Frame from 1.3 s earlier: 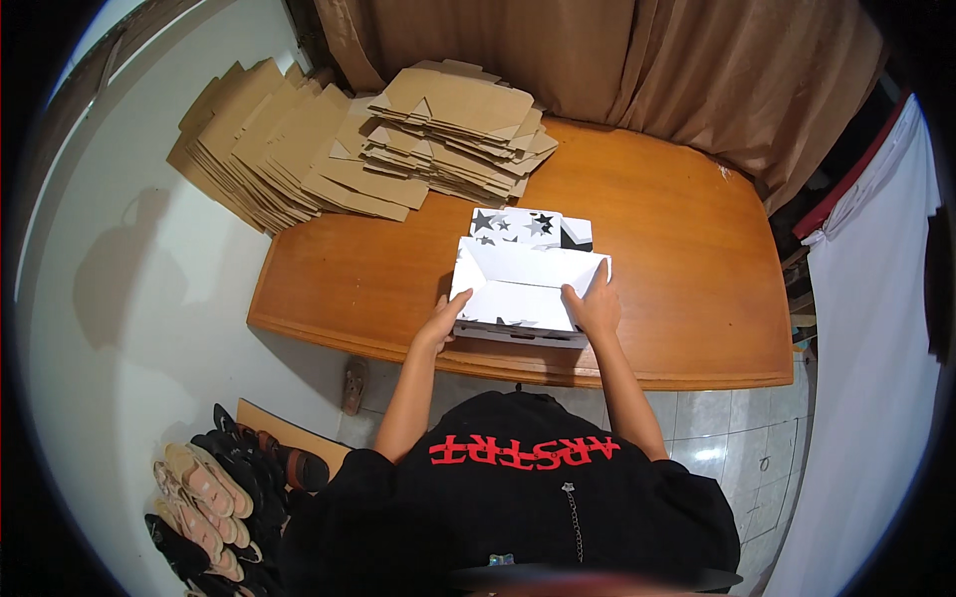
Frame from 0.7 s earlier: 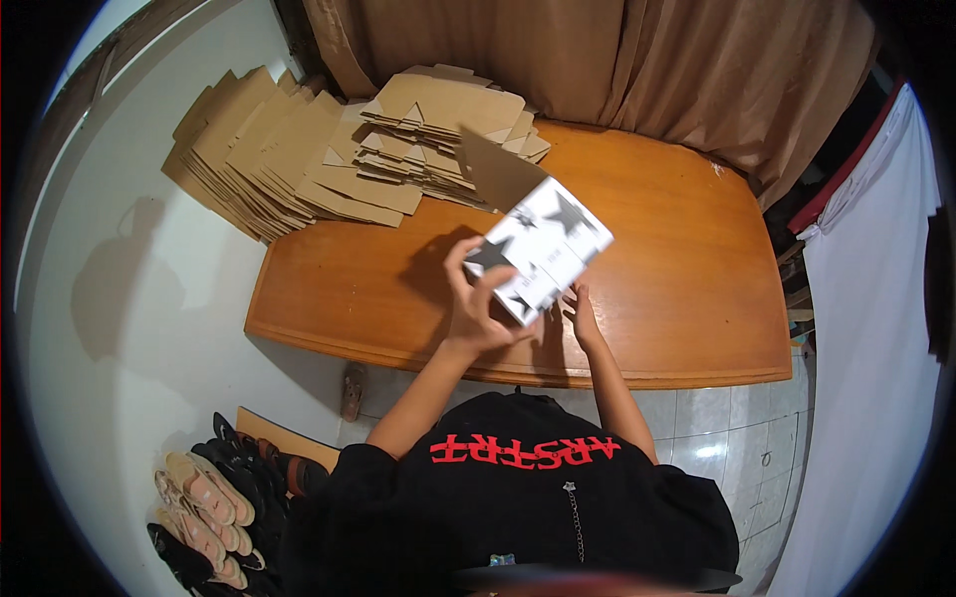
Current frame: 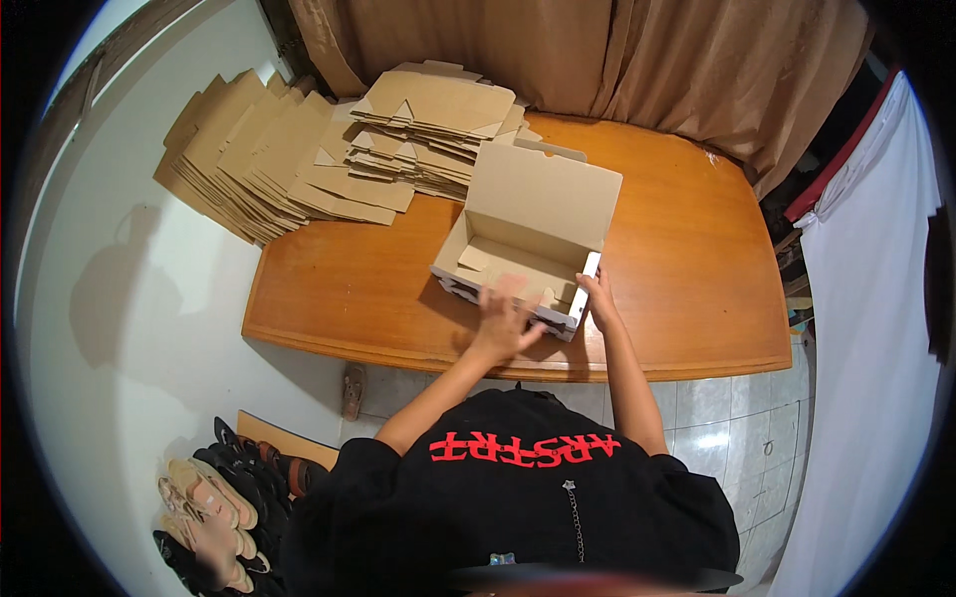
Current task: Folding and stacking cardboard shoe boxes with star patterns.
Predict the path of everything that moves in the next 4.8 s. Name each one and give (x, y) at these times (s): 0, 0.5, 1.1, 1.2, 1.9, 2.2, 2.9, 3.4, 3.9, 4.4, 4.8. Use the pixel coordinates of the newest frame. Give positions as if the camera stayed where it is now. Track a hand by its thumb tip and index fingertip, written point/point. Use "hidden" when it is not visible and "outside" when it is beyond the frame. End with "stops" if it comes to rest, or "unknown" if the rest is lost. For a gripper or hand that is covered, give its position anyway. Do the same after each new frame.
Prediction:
left hand: (536, 329)/(534, 300) (457, 282)/(453, 271) (467, 273)/(466, 268) (474, 280)/(473, 273) (498, 321)/(502, 310) (495, 312)/(493, 306) (494, 283)/(475, 263) (502, 288)/(487, 271) (524, 294)/(514, 275) stops
right hand: (575, 275)/(585, 262) (580, 267)/(601, 247) (588, 243)/(620, 226) (593, 247)/(622, 228) (559, 307)/(571, 297) (554, 308)/(568, 296) (563, 297)/(574, 288) (573, 299)/(579, 288) (544, 295)/(554, 291) (542, 291)/(554, 289) (540, 287)/(553, 283)

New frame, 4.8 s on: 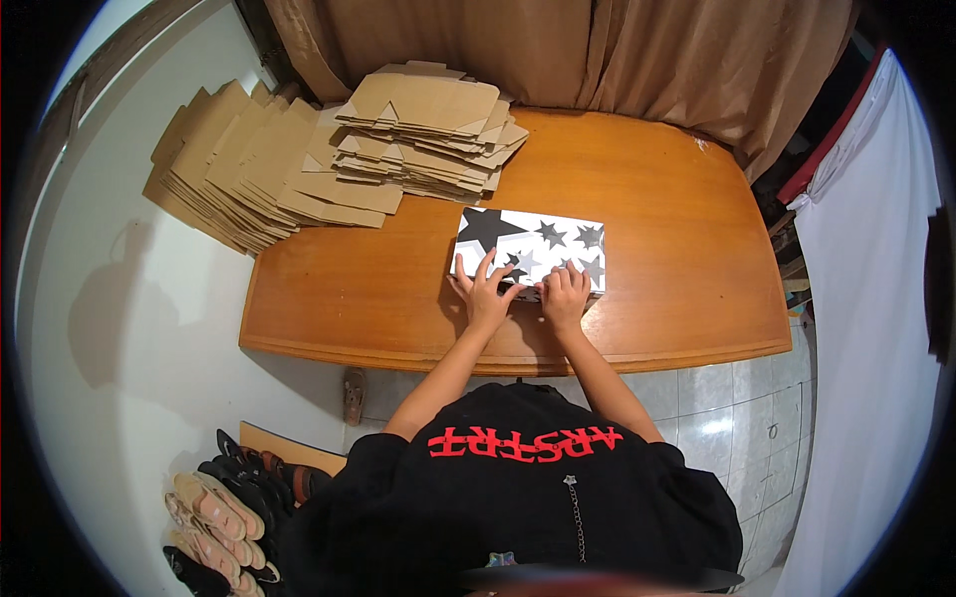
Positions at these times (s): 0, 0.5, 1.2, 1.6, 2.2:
white shoe box with star pattern: (530, 252) (517, 263) (496, 283) (462, 302) (139, 158)
left hand: (521, 288)/(511, 273) (480, 273)/(472, 264) (491, 318)/(460, 314) (481, 356)/(446, 336) (218, 349)/(104, 327)
right hand: (535, 283)/(548, 278) (511, 329)/(521, 303) (555, 311)/(562, 277) (520, 359)/(519, 309) (273, 266)/(273, 177)

